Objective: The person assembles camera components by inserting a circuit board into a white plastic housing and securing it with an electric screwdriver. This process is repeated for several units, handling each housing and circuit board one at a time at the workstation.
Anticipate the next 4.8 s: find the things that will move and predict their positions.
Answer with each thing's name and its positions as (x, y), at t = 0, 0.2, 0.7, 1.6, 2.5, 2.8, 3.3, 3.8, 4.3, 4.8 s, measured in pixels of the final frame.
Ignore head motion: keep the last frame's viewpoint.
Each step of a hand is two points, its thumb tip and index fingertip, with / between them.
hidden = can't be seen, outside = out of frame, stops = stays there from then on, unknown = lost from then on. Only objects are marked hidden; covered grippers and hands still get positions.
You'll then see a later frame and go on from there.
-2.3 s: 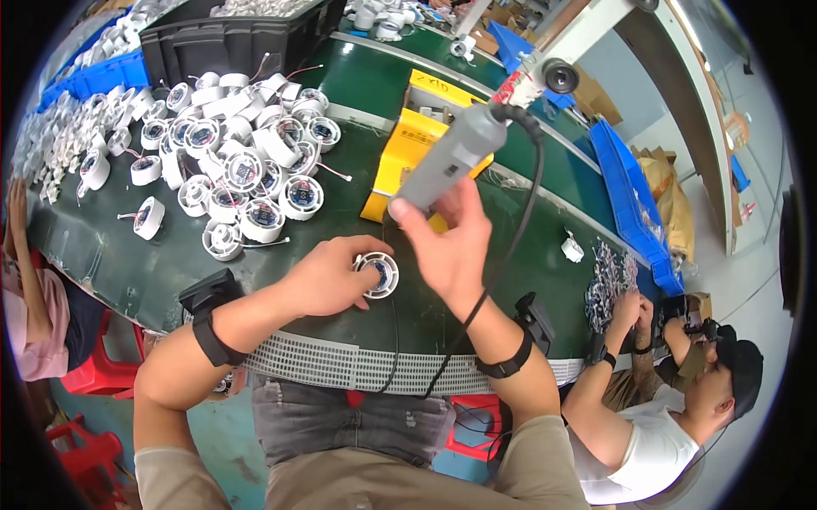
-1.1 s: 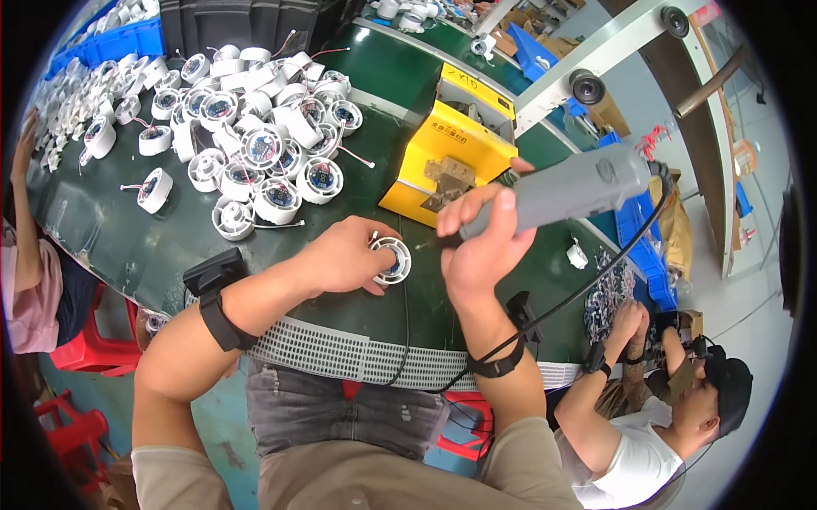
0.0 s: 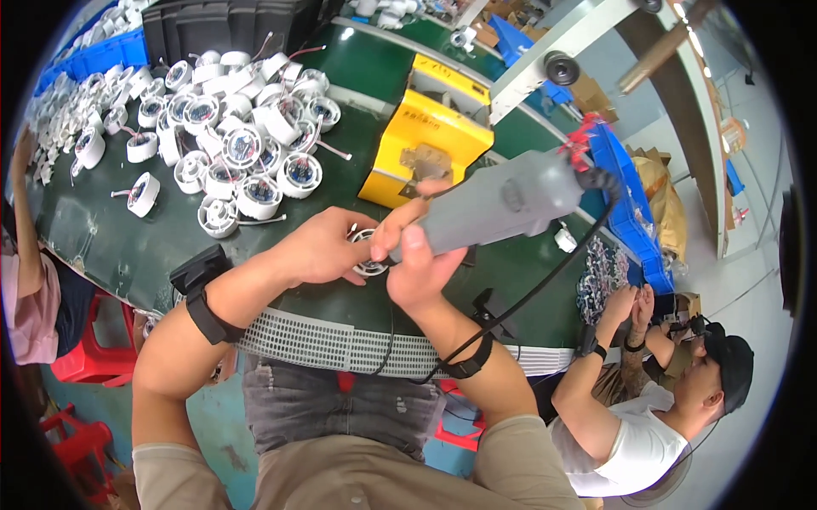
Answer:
grey electric screwdriver: (485, 208) (451, 203) (435, 141) (435, 141) (435, 141) (435, 141) (527, 148) (536, 136) (525, 138) (488, 179)
white round housing with circuit board: (368, 251) (347, 234) hidden hidden hidden hidden hidden hidden hidden hidden
white round housing with circuit board: (564, 240) (564, 240) (560, 240) (385, 239) (397, 254) (392, 252) (368, 245) stops
left hand: (378, 249)/(382, 239) (342, 227)/(350, 207) (340, 206)/(355, 170) (388, 246)/(404, 190) (394, 254)/(416, 196) (401, 260)/(410, 214) (372, 244)/(376, 231) (373, 242)/(376, 226) (369, 238)/(375, 226) (370, 233)/(379, 228)
right hand: (409, 225)/(424, 185) (422, 245)/(423, 186) (548, 245)/(571, 238) (381, 274)/(417, 238) (405, 258)/(417, 241) (404, 250)/(414, 226) (476, 146)/(506, 115) (497, 127)/(510, 109) (483, 137)/(494, 119) (439, 186)/(448, 152)

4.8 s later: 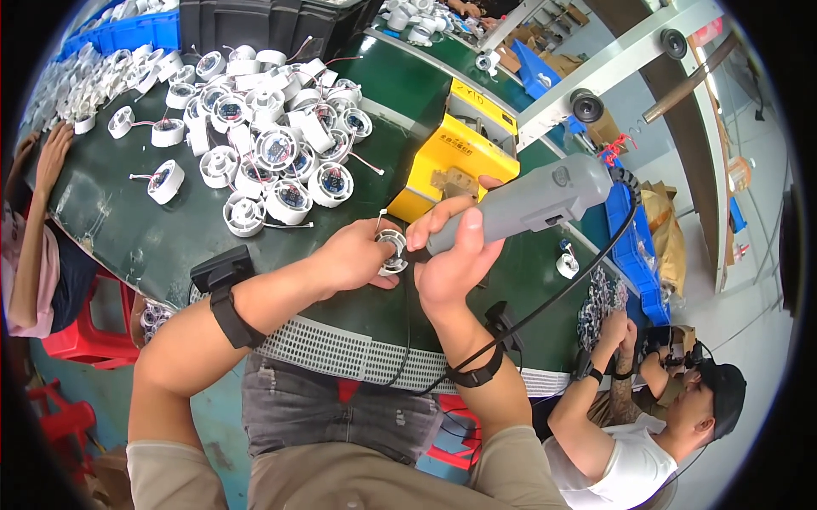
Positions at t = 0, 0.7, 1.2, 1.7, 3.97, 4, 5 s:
grey electric screwdriver: (521, 207) (509, 200) (487, 173) stops
white round housing with circuit board: (567, 265) (567, 265) (567, 265) (518, 266) (411, 273) (411, 273) (437, 271)
left hand: (392, 245)/(400, 240) (395, 246)/(402, 238) (321, 158)/(318, 84) (412, 298)/(434, 256) (406, 289)/(428, 241) (406, 291)/(428, 238) (422, 273)/(446, 227)
right hand: (473, 208)/(482, 175) (459, 209)/(465, 175) (545, 234)/(577, 231) (497, 266)/(537, 252) (443, 272)/(442, 257) (443, 273)/(442, 258) (437, 274)/(452, 251)

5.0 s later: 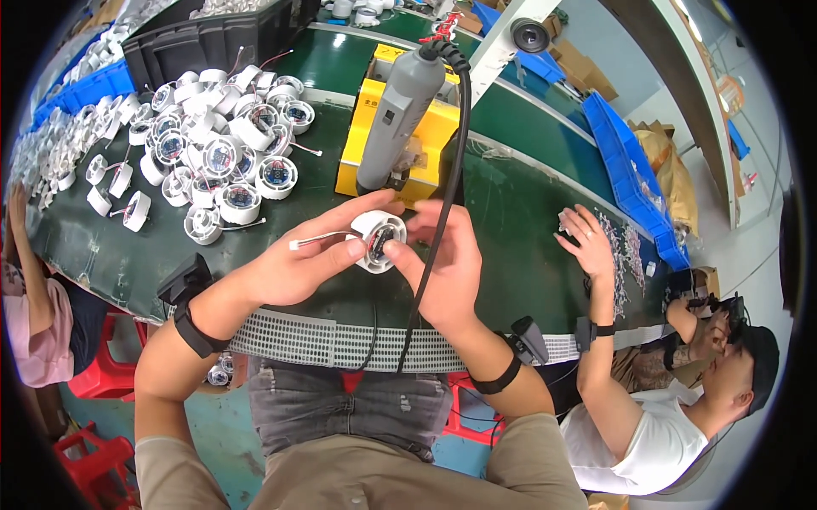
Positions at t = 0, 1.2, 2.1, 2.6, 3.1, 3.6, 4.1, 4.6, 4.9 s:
grey electric screwdriver: (398, 121) (398, 121) (490, 91) (465, 129) (432, 144) (422, 145) (401, 116) stops
white round housing with circuit board: (379, 241) (356, 235) (355, 237) (352, 235) (352, 235) (351, 235) hidden hidden hidden
left hand: (365, 246)/(389, 194) (359, 235)/(377, 209) (356, 232)/(369, 221) (354, 229)/(369, 220) (355, 227)/(371, 220) (360, 227)/(371, 219) (264, 181)/(287, 116) (304, 187)/(320, 176) (313, 197)/(326, 193)
right hand: (391, 245)/(403, 217) (388, 195)/(427, 153) (454, 90)/(469, 75) (424, 142)/(436, 113) (388, 165)/(401, 130) (373, 170)/(387, 137) (476, 183)/(476, 146) (552, 230)/(579, 217) (548, 223)/(561, 217)

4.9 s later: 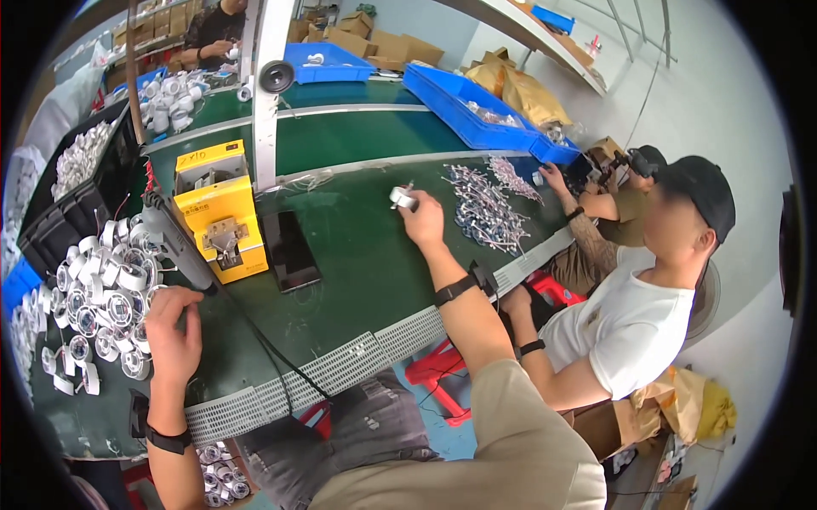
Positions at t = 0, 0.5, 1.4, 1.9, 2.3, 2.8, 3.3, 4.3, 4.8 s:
grey electric screwdriver: (176, 245) (176, 245) (176, 245) (176, 245) (176, 245) (176, 245) (176, 245) (224, 162) (219, 170)
white round housing with circuit board: (403, 198) (241, 288) (201, 302) (201, 303) (206, 309) (221, 312) (231, 311) (242, 307) (218, 307)
left hand: (188, 306)/(194, 298) (232, 321)/(223, 267) (167, 300)/(194, 280) (181, 305)/(198, 281) (190, 316)/(202, 285) (203, 315)/(217, 280) (236, 312)/(231, 282) (237, 304)/(244, 287) (216, 300)/(225, 290)
right hand: (403, 207)/(412, 195) (237, 292)/(250, 276) (234, 304)/(227, 292) (240, 294)/(228, 269) (237, 314)/(228, 305) (240, 324)/(238, 301) (244, 301)/(235, 286) (232, 168)/(237, 146) (226, 178)/(231, 160)

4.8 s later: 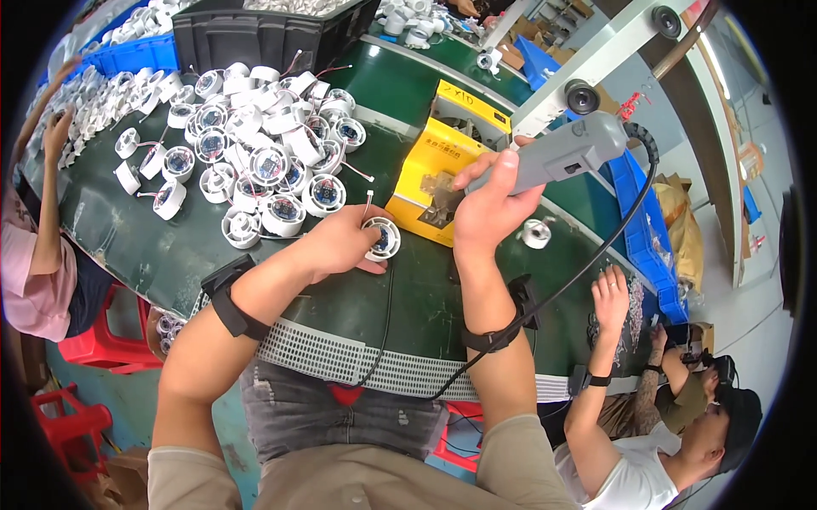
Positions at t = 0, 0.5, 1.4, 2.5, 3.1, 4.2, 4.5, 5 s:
grey electric screwdriver: (546, 158) (496, 181) (483, 182) (491, 176) stops
white round housing with circuit board: (535, 233) (535, 233) (535, 233) (486, 237) (429, 263) (426, 248) (435, 262) (434, 263)
left hand: (381, 231)/(391, 226) (385, 230)/(396, 225) (385, 230)/(397, 225) (420, 285)/(440, 233) (422, 277)/(438, 230) (400, 234)/(422, 214) (415, 256)/(443, 227) (417, 259)/(445, 225)
right hand: (513, 154)/(518, 138) (462, 184)/(464, 157) (446, 188)/(444, 159) (469, 236)/(495, 235) (450, 261)/(451, 239) (450, 278)/(459, 259) (434, 267)/(438, 252) (424, 263)/(451, 236)

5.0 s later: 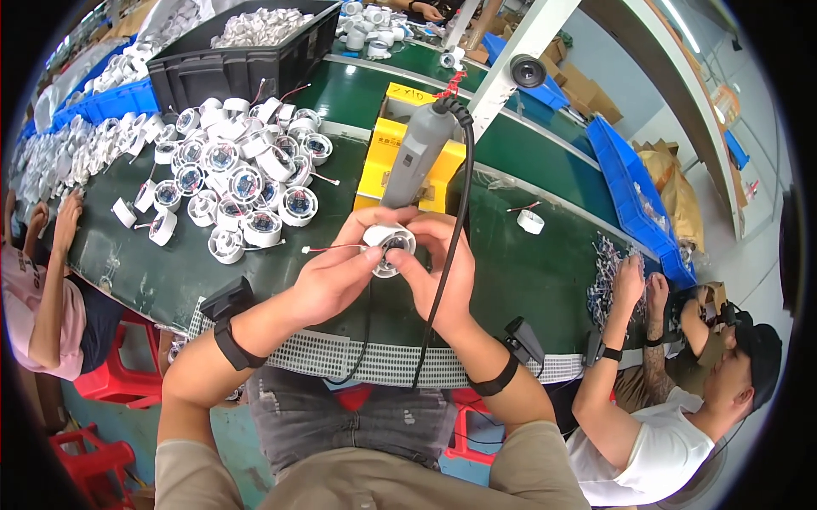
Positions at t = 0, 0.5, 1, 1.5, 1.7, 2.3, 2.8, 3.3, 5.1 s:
grey electric screwdriver: (417, 156) (415, 162) (496, 137) (499, 136) (489, 131) (453, 178) (454, 177) (438, 180) (408, 161)
white round housing with circuit board: (391, 249) (383, 255) (371, 252) (371, 257) (368, 254) (368, 252) (367, 250) (366, 254) hidden
left hand: (376, 248)/(401, 214) (388, 257)/(396, 233) (374, 248)/(380, 240) (370, 255)/(382, 245) (366, 251)/(379, 243) stops
right hand: (392, 254)/(412, 225) (401, 204)/(433, 169) (469, 132)/(482, 112) (469, 129)/(477, 118) (458, 128)/(467, 118) (418, 182)/(420, 161) (415, 182)/(417, 162) (407, 196)/(402, 169) (510, 231)/(524, 223)

